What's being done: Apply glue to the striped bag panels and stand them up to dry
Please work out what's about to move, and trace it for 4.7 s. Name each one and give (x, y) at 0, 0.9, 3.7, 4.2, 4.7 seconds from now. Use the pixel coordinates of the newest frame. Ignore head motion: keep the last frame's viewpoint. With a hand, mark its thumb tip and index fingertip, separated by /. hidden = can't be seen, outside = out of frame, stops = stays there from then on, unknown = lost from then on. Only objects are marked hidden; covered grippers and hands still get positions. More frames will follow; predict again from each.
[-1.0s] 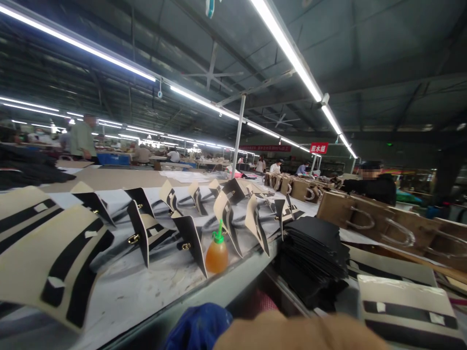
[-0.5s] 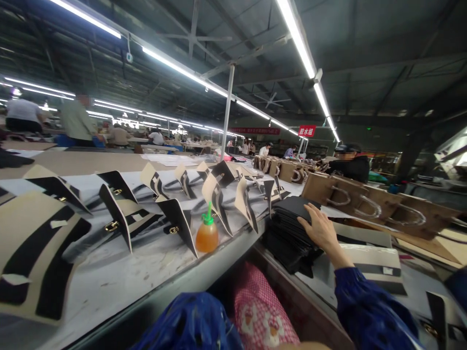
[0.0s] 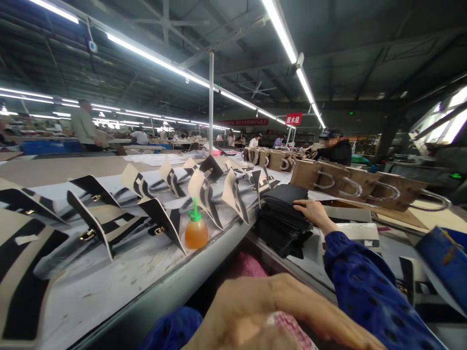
black lining panel: (286, 194) (286, 193) hidden hidden outside
left hand: (280, 305)/(304, 317) (289, 276)/(292, 288) unknown

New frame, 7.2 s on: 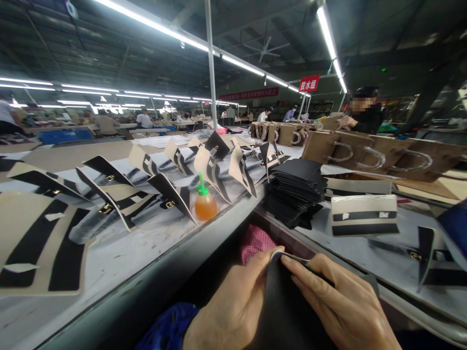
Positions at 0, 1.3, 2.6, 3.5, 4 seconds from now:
black lining panel: (290, 311) (296, 310) (294, 284) (300, 287) (298, 294)
cream and black striped bag panel: (296, 258) (288, 267) (281, 255) (283, 263) (272, 272)
left hand: (266, 279)/(277, 250) (258, 273)/(278, 267) (253, 265)/(262, 271) (266, 279)/(281, 276) (275, 291)/(279, 275)
right hand: (303, 273)/(284, 256) (316, 264)/(318, 269) (328, 258)/(331, 257) (314, 244)/(312, 256) (299, 248)/(290, 249)

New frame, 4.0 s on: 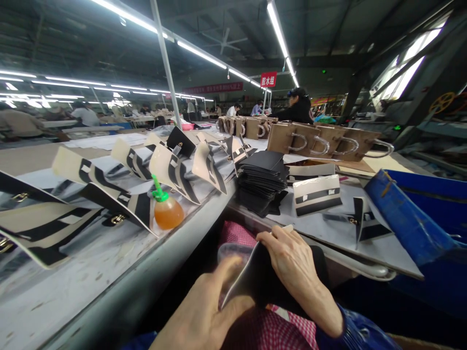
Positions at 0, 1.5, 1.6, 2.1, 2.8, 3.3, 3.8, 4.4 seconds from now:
black lining panel: (269, 282) (278, 263) (280, 265) (270, 267) (275, 259) (283, 274) (274, 269) (280, 271)
left hand: (246, 288)/(250, 269) (233, 275)/(246, 267) (234, 275)/(248, 270) (233, 247)/(244, 251) (253, 242)/(264, 230) (253, 259)/(268, 260) (241, 254)/(262, 242) (245, 250)/(260, 232)
right hand: (268, 237)/(260, 239) (319, 224)/(318, 231) (320, 225)/(321, 232) (310, 223)/(311, 230) (313, 217)/(313, 218) (314, 234)/(315, 238) (315, 248)/(323, 251) (324, 245)/(335, 264)

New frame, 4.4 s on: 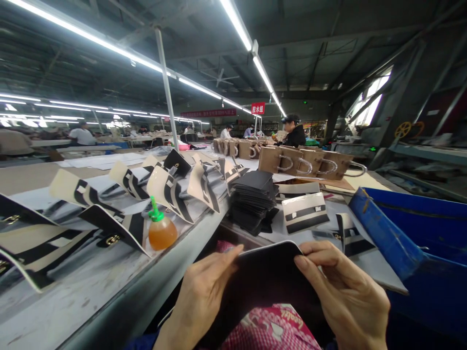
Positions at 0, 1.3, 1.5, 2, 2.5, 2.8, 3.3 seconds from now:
cream and black striped bag panel: hidden (208, 304) (225, 288) (237, 282) (224, 288) (234, 285) (317, 272)
left hand: (233, 265)/(246, 247) (203, 210)/(240, 235) (206, 235)/(235, 223) (226, 239)/(229, 233) (175, 229)/(178, 233) (176, 227)/(181, 235) (208, 226)/(205, 223)
right hand: (298, 256)/(306, 271) (244, 260)/(247, 264) (257, 248)/(262, 258) (252, 247)/(256, 258) (237, 251)/(242, 255) (270, 264)/(269, 264) (353, 240)/(351, 249)

